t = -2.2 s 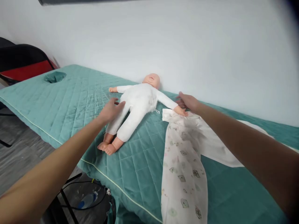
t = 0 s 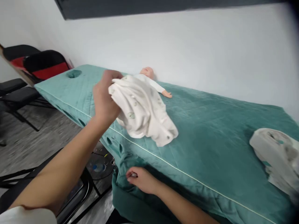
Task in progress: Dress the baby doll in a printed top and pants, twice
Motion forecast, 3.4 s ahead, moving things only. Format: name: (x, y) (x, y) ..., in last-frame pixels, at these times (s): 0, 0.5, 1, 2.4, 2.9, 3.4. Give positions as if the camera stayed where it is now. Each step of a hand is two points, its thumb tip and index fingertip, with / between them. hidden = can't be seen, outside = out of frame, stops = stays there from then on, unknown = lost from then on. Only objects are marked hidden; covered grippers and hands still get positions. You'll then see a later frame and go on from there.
cream pants with olive print: (138, 111) (76, 159) (20, 203) (60, 184) hidden hidden
cream baby top: (147, 112) (83, 158) (28, 198) (63, 183) hidden hidden
right hand: (129, 178)/(126, 178) (129, 166)/(129, 169) (121, 171)/(114, 165) (169, 196)/(161, 185) (296, 195)/outside unknown

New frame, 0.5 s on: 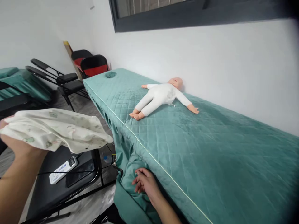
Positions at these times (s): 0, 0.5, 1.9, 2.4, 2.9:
cream pants with olive print: (97, 147) (55, 164) (80, 162) hidden hidden
cream baby top: (102, 148) (60, 162) (81, 162) hidden hidden
right hand: (135, 169)/(135, 173) (127, 172)/(122, 163) (170, 222)/(163, 205) outside unknown

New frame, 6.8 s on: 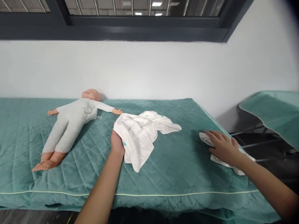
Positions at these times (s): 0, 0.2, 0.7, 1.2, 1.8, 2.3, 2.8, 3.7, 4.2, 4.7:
white top with teal print: (141, 134) (142, 134) (144, 119) (163, 118) (156, 140) (155, 138) (153, 130) stops
left hand: (115, 120)/(127, 119) (122, 119)/(125, 117) (129, 100)/(134, 98) (120, 101)/(120, 100) (148, 134)/(149, 131) (144, 124)/(140, 118) (147, 117)/(140, 110) (146, 115)/(139, 109) stops
right hand: (209, 145)/(201, 133) (188, 137)/(186, 124) (155, 98)/(154, 101) (214, 93)/(203, 94) (160, 134)/(157, 127) (161, 126)/(167, 121) (159, 119)/(166, 110) (159, 116)/(166, 109) (161, 116)/(167, 110) (158, 116)/(166, 111)

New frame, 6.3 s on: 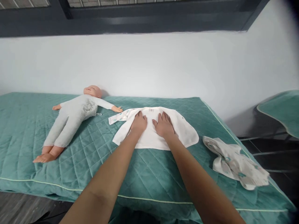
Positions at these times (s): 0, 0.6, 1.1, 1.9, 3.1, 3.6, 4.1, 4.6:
white top with teal print: (151, 129) (151, 126) (153, 128) (155, 129) (154, 127) (157, 127) (157, 127) (152, 130)
right hand: (154, 119)/(161, 113) (148, 141)/(150, 129) (134, 114)/(139, 111) (147, 114)/(146, 113) (139, 113)/(137, 107) (133, 119)/(134, 111) (133, 123)/(137, 114) (179, 110)/(178, 107)

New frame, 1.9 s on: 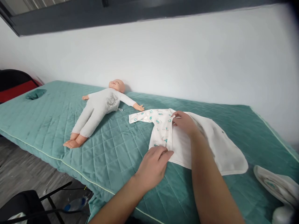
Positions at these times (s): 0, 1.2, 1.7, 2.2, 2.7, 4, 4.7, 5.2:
white top with teal print: (182, 140) (182, 139) (185, 138) (183, 137) (177, 139) stops
left hand: (164, 158)/(173, 152) (142, 142)/(145, 135) (135, 123)/(129, 118) (126, 113)/(131, 110) (128, 115)/(129, 111) (129, 116)/(131, 114) stops
right hand: (173, 120)/(171, 118) (163, 117)/(161, 109) (156, 122)/(157, 113) (154, 126)/(160, 117) (219, 122)/(217, 117) (230, 140)/(237, 148) (231, 143)/(231, 138) (217, 145)/(219, 141)

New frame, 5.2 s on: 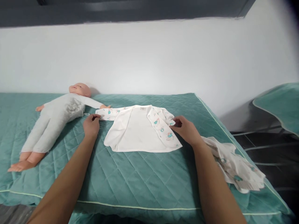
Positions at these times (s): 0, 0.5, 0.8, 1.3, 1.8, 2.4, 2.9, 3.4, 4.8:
right hand: (171, 126)/(172, 122) (182, 116)/(184, 119) (193, 113)/(195, 118) (191, 113)/(194, 114) (190, 116)/(191, 114) (195, 115)/(194, 110) (169, 119)/(167, 111) (175, 117)/(177, 113) (195, 114)/(194, 111)

